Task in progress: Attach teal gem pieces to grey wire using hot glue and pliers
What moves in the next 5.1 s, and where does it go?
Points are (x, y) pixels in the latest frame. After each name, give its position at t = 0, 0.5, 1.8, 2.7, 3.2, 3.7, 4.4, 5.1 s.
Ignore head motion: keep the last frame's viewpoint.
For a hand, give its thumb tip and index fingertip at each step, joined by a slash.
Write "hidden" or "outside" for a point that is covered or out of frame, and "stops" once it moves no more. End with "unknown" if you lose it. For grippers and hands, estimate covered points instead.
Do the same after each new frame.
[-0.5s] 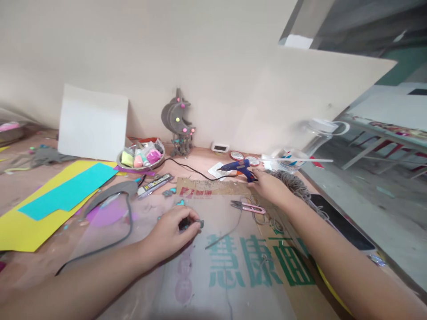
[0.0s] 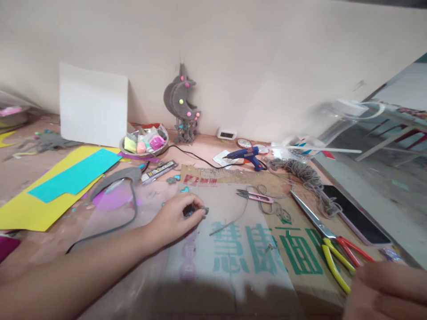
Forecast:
small grey charm with teal gem: (206, 211) (206, 211) (208, 214) (208, 213) (208, 214) (210, 219) stops
short grey wire strand: (232, 221) (232, 221) (214, 222) (213, 220) stops
left hand: (201, 210)/(202, 211) (202, 213)/(204, 212) (203, 215)/(205, 216) (205, 215)/(208, 212) (204, 216)/(207, 216) stops

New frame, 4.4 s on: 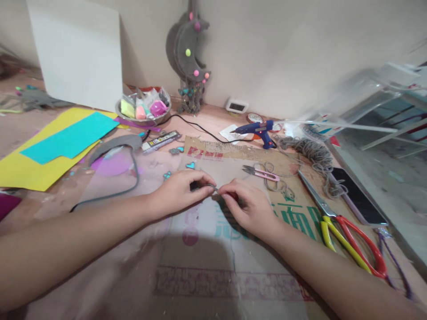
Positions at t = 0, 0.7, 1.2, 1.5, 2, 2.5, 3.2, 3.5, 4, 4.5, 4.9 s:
left hand: (212, 188)/(214, 190) (212, 190)/(214, 190) (213, 192)/(217, 192) (214, 191)/(216, 191) (213, 190)/(214, 189) (216, 196)/(217, 192) (216, 195)/(216, 196) (215, 195)/(216, 196) (216, 198)/(217, 192) (214, 193)/(216, 194) (215, 192)/(217, 191)
right hand: (225, 196)/(218, 196) (224, 194)/(222, 182) (222, 194)/(221, 186) (229, 194)/(224, 185) (224, 194)/(222, 184) (224, 193)/(219, 192) (225, 195)/(220, 193) (225, 196)/(217, 195) (225, 194)/(218, 194) (223, 196)/(217, 195) (224, 194)/(221, 182)

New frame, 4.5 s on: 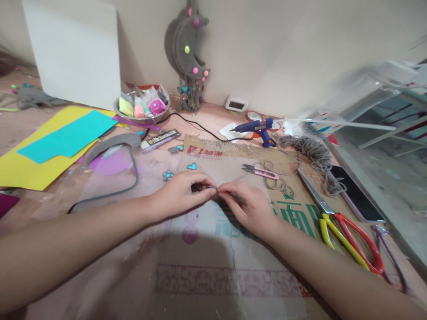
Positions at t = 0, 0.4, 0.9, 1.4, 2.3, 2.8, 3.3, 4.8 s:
short grey wire strand: hidden (222, 188) (223, 187) (233, 179) (226, 186) (228, 184) (228, 187) (224, 188)
left hand: (214, 192)/(216, 193) (214, 190)/(217, 190) (212, 188)/(216, 190) (213, 183)/(211, 186) (214, 183)/(211, 188) (214, 184)/(209, 187) (216, 187)/(209, 189) (213, 185)/(209, 189)
right hand: (223, 195)/(217, 194) (224, 192)/(221, 180) (222, 191)/(220, 181) (251, 171)/(255, 174) (244, 183)/(239, 185) (243, 179)/(241, 180) (242, 184)/(241, 184) (238, 189)/(230, 189)

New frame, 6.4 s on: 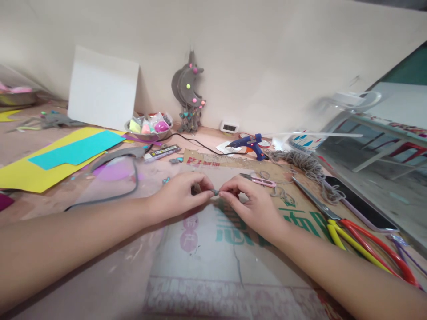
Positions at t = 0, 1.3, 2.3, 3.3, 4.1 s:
small grey charm with teal gem: (216, 194) (216, 194) (215, 192) (213, 188) (212, 185)
short grey wire strand: (219, 196) (218, 198) (219, 193) (228, 186) (222, 184)
pink thread snips: (260, 180) (260, 180) (260, 180) (253, 178) (240, 173)
right hand: (223, 193)/(222, 196) (222, 193)/(218, 195) (220, 195)/(216, 192) (258, 181)/(256, 178) (243, 177)/(238, 164)

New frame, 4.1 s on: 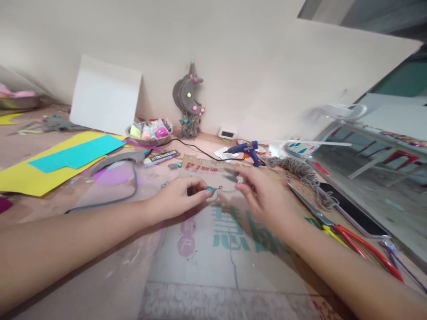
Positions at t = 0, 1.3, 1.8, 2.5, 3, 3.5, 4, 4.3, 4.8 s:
small grey charm with teal gem: (209, 190) (209, 192) (207, 188) (207, 187) (207, 187) (208, 188) (210, 192) (213, 199) (216, 201)
short grey wire strand: (220, 189) (216, 194) (214, 192) (212, 193) (213, 195) (214, 195) (216, 195) (218, 199) (221, 199)
pink thread snips: (237, 179) (226, 192) (228, 188) (225, 189) (225, 191) (226, 189) (233, 180) (227, 178) (227, 178)
left hand: (211, 193)/(205, 201) (208, 193)/(203, 200) (207, 189)/(204, 198) (205, 190)/(209, 194) (206, 189)/(210, 192) (205, 191)/(210, 193) (209, 194)/(210, 200) (211, 199)/(216, 201) (212, 202)/(217, 202)
right hand: (239, 182)/(234, 170) (226, 196)/(224, 190) (231, 191)/(225, 185) (228, 194)/(224, 187) (227, 196)/(223, 189) (227, 194)/(223, 186) (231, 187)/(227, 173) (221, 204)/(217, 195) (221, 202)/(219, 199)

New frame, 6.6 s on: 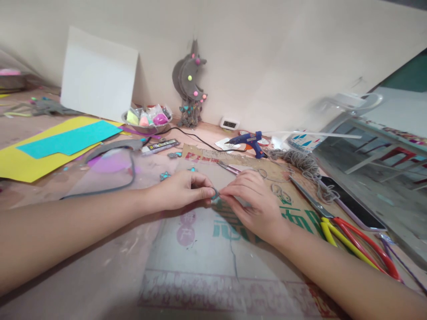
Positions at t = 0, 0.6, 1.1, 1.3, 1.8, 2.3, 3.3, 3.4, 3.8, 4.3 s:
small grey charm with teal gem: (216, 196) (215, 193) (216, 193) (216, 190) (216, 193) (212, 200) (214, 196) (212, 192) (208, 182) (208, 183)
short grey wire strand: (220, 194) (219, 191) (219, 189) (218, 187) (219, 190) (217, 194) (218, 192) (223, 184) stops
left hand: (216, 193)/(213, 201) (218, 190)/(211, 198) (217, 190)/(215, 197) (215, 189)/(214, 194) (216, 191)/(215, 194) (214, 193)/(212, 198) (214, 193)/(214, 197) (214, 186)/(213, 192) (212, 175)/(208, 181) (213, 178)/(208, 182)
right hand: (225, 196)/(220, 196) (225, 194)/(220, 194) (223, 193)/(220, 193) (223, 191)/(220, 190) (223, 192)/(221, 193) (222, 194)/(220, 196) (223, 193)/(220, 193) (233, 185)/(229, 185) (223, 261)/(195, 255) (340, 316)/outside

